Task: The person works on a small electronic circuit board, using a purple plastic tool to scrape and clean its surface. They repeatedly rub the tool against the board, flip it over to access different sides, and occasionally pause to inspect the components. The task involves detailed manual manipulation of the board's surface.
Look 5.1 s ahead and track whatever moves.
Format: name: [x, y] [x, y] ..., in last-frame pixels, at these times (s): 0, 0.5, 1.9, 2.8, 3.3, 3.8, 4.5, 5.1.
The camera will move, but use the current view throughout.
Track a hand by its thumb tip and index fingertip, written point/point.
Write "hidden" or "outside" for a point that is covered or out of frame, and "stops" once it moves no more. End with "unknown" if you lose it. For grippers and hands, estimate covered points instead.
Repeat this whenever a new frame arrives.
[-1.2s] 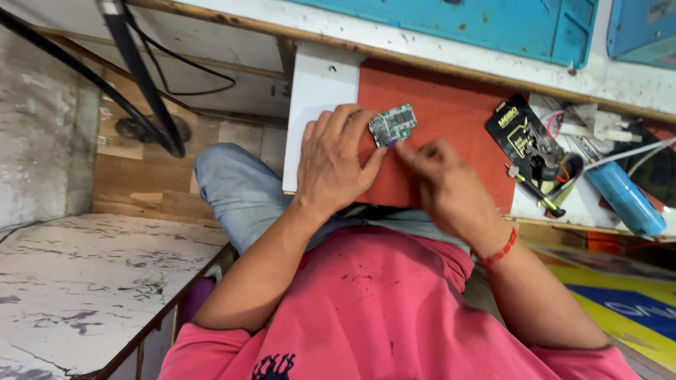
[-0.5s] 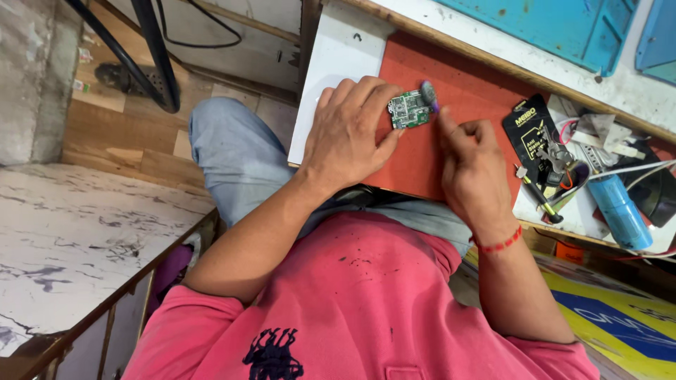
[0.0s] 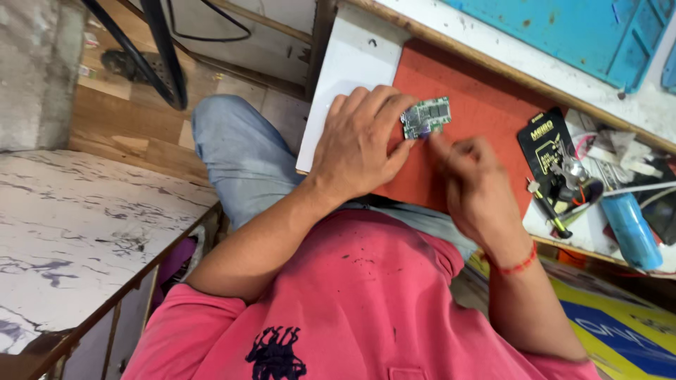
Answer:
purple toothbrush: [427, 135] [421, 126] [438, 137] [420, 126] [416, 133] [410, 132] [412, 128] [423, 131]
right hand: [456, 165]/[438, 133] [450, 174]/[430, 133] [461, 186]/[448, 137] [439, 174]/[428, 127] [437, 182]/[423, 135] [437, 177]/[419, 131] [431, 173]/[424, 129] [428, 166]/[424, 137]

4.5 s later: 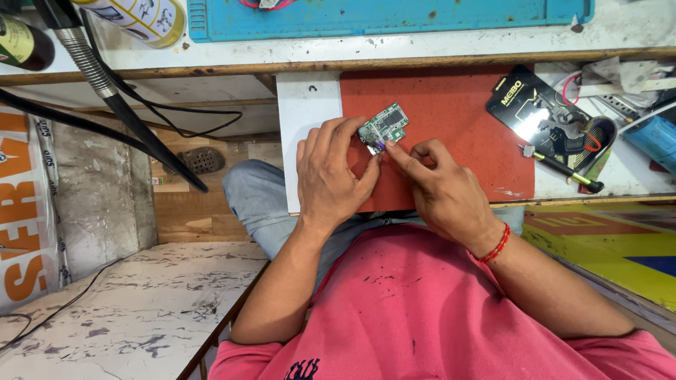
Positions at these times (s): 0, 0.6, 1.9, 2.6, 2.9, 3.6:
purple toothbrush: [380, 146] [389, 145] [398, 152] [390, 158] [410, 147] [407, 124]
right hand: [415, 178]/[389, 144] [407, 174]/[393, 150] [426, 184]/[404, 156] [438, 179]/[408, 151] [444, 184]/[415, 152] [432, 165]/[412, 138]

